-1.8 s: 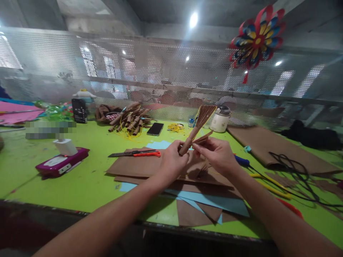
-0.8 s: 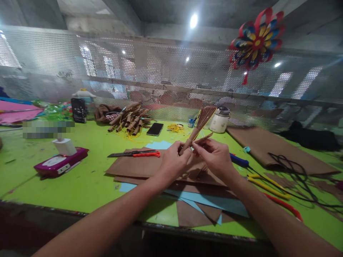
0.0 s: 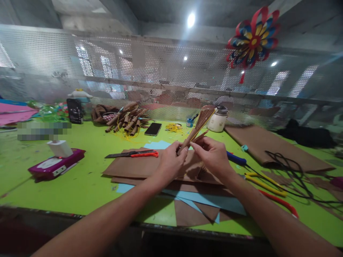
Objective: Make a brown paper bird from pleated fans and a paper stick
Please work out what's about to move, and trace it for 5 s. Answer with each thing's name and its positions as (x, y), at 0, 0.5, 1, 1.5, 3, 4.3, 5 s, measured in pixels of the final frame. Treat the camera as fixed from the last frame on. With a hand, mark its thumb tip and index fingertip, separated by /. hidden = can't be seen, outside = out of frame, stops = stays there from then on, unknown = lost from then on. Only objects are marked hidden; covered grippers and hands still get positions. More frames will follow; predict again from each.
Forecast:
brown paper stick with pleated tail: (191, 136) (192, 137) (192, 136) (190, 138) (188, 136) (183, 136) (183, 135)
small brown pleated paper fan: (200, 136) (200, 136) (200, 136) (194, 133) (181, 128) (177, 129) (178, 127)
blue hot glue gun: (236, 158) (236, 158) (236, 158) (236, 158) (236, 158) (225, 151) (224, 135)
left hand: (188, 149)/(187, 152) (187, 150)/(186, 153) (188, 149)/(187, 154) (189, 147)/(189, 153) (191, 145)/(191, 149) (188, 145)/(184, 149) (182, 140)/(186, 143)
right hand: (192, 144)/(192, 147) (192, 144)/(194, 149) (192, 144)/(194, 149) (192, 142)/(194, 146) (195, 139)/(194, 146) (231, 159)/(227, 157) (230, 141)/(216, 146)

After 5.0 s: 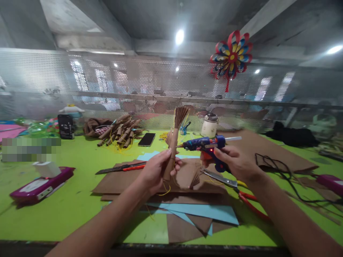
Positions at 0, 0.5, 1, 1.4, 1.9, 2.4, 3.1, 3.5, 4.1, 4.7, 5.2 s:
brown paper stick with pleated tail: (173, 146) (174, 146) (174, 146) (174, 147) (174, 146) (174, 147) (174, 146) (174, 145) (174, 149) (180, 150) (177, 149)
small brown pleated paper fan: (168, 139) hidden hidden hidden hidden hidden hidden hidden hidden (175, 146) (173, 146)
small brown pleated paper fan: (196, 176) (196, 176) (196, 176) (196, 176) (196, 176) (196, 176) (196, 176) (196, 176) (197, 180) (193, 170) (195, 163)
blue hot glue gun: (209, 145) (208, 146) (207, 146) (206, 147) (207, 146) (207, 147) (205, 148) (215, 154) (227, 164) stops
left hand: (172, 152)/(177, 154) (171, 152)/(179, 154) (172, 153)/(179, 155) (172, 153)/(179, 156) (172, 153)/(178, 156) (172, 153)/(178, 157) (171, 153)/(178, 156) (172, 151)/(179, 154) (172, 152)/(179, 155) (182, 159)/(184, 162) (185, 166)/(184, 161)
right hand: (215, 150)/(205, 155) (215, 151)/(206, 158) (214, 153)/(209, 162) (212, 152)/(209, 162) (213, 151)/(208, 161) (213, 152)/(208, 161) (207, 154)/(208, 161) (220, 158)/(218, 153) (199, 183)/(190, 181) (197, 177)/(187, 173) (197, 165)/(192, 163)

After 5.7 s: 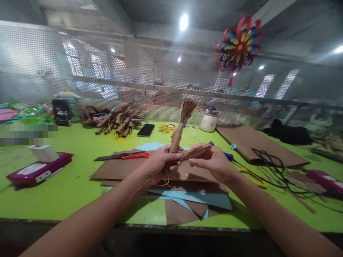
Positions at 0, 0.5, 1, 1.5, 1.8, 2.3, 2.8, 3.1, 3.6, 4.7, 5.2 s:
brown paper stick with pleated tail: (176, 140) (176, 138) (178, 139) (187, 144) (190, 147) stops
small brown pleated paper fan: (197, 151) (197, 147) (202, 148) (208, 144) (208, 145) (209, 143) stops
left hand: (184, 156)/(184, 152) (187, 155)/(184, 151) (186, 157)/(185, 152) (187, 158)/(190, 162) (190, 161)/(195, 162) (190, 163)/(195, 165) (189, 161)/(192, 164) (190, 161)/(191, 165) (190, 160)/(194, 165) (192, 156)/(196, 163) (192, 157)/(196, 164)
right hand: (191, 163)/(190, 153) (191, 158)/(189, 151) (191, 155)/(191, 156) (198, 147)/(201, 152) stops

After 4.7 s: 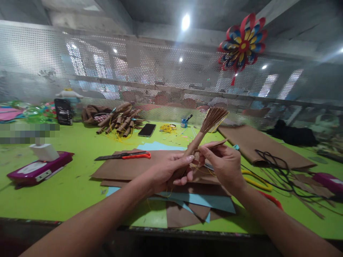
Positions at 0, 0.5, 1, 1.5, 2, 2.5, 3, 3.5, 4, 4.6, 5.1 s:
brown paper stick with pleated tail: (193, 146) (194, 145) (194, 146) (193, 144) (189, 138) (192, 139) (194, 139) (193, 138) stops
small brown pleated paper fan: (214, 144) (214, 144) (214, 144) (212, 144) (202, 138) (203, 135) (205, 136) stops
left hand: (193, 156)/(198, 164) (193, 158)/(198, 165) (194, 158)/(199, 164) (190, 152)/(199, 163) (187, 148)/(192, 156) (190, 151)/(190, 156) (192, 152)/(193, 156) (191, 152)/(193, 157) (192, 152)/(192, 156) stops
right hand: (200, 149)/(201, 150) (201, 149)/(201, 150) (201, 150)/(201, 150) (200, 151)/(201, 149) (210, 144)/(203, 152) (205, 143)/(201, 153) (201, 146)/(200, 152) stops

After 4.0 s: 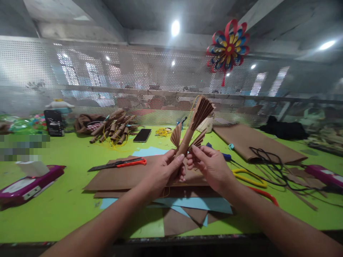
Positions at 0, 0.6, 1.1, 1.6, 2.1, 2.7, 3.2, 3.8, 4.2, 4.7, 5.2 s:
brown paper stick with pleated tail: (185, 141) (186, 141) (186, 140) (186, 140) (186, 140) (183, 140) (178, 140) (175, 138) (175, 139) (181, 138) (184, 143)
small brown pleated paper fan: (176, 136) (177, 134) (176, 134) (176, 135) (176, 135) (174, 136) (170, 134) (166, 135) (166, 136) (170, 136) (174, 139)
small brown pleated paper fan: (198, 139) (199, 139) (198, 139) (198, 140) (198, 140) (195, 140) (188, 138) (183, 137) (183, 138) (188, 139) (197, 143)
left hand: (185, 156)/(186, 160) (187, 157)/(187, 158) (187, 158)/(187, 158) (188, 157)/(187, 159) (189, 157)/(188, 158) (174, 149)/(189, 159) (172, 148)/(182, 163) (173, 149)/(178, 162) (174, 150)/(177, 158) (180, 153)/(179, 159) (182, 157)/(184, 161)
right hand: (193, 148)/(190, 153) (194, 148)/(191, 153) (193, 148)/(191, 152) (193, 148)/(190, 153) (193, 148)/(190, 153) (192, 149)/(188, 155) (191, 153)/(188, 164) (182, 164)/(179, 170) (182, 164)/(178, 170) (194, 143)/(192, 149) (189, 149)/(191, 154)

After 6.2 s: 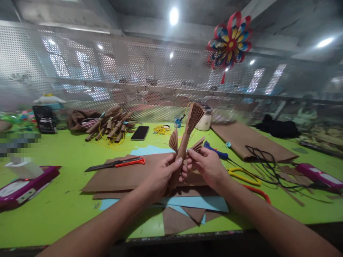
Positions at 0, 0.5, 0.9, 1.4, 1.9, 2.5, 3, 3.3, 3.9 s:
brown paper stick with pleated tail: (183, 145) (183, 144) (184, 144) (184, 144) (182, 144) (179, 141) (179, 139) (181, 140) (179, 144)
small brown pleated paper fan: (174, 141) (174, 140) (174, 140) (174, 141) (173, 140) (170, 137) (168, 136) (170, 136) (168, 139)
small brown pleated paper fan: (198, 146) (198, 146) (198, 146) (198, 147) (193, 142) (190, 139) (189, 135) (191, 137) (188, 138)
left hand: (184, 160)/(188, 161) (184, 161)/(188, 162) (184, 161)/(188, 163) (185, 161)/(188, 163) (183, 158)/(188, 160) (181, 155)/(186, 156) (180, 155)/(185, 154) (182, 157)/(186, 157) (173, 150)/(175, 149)
right hand: (190, 150)/(189, 153) (189, 151)/(188, 153) (190, 151)/(189, 153) (190, 151)/(189, 153) (191, 151)/(190, 153) (189, 155)/(188, 156) (175, 170)/(173, 170) (174, 173)/(171, 174) (174, 174)/(176, 181)

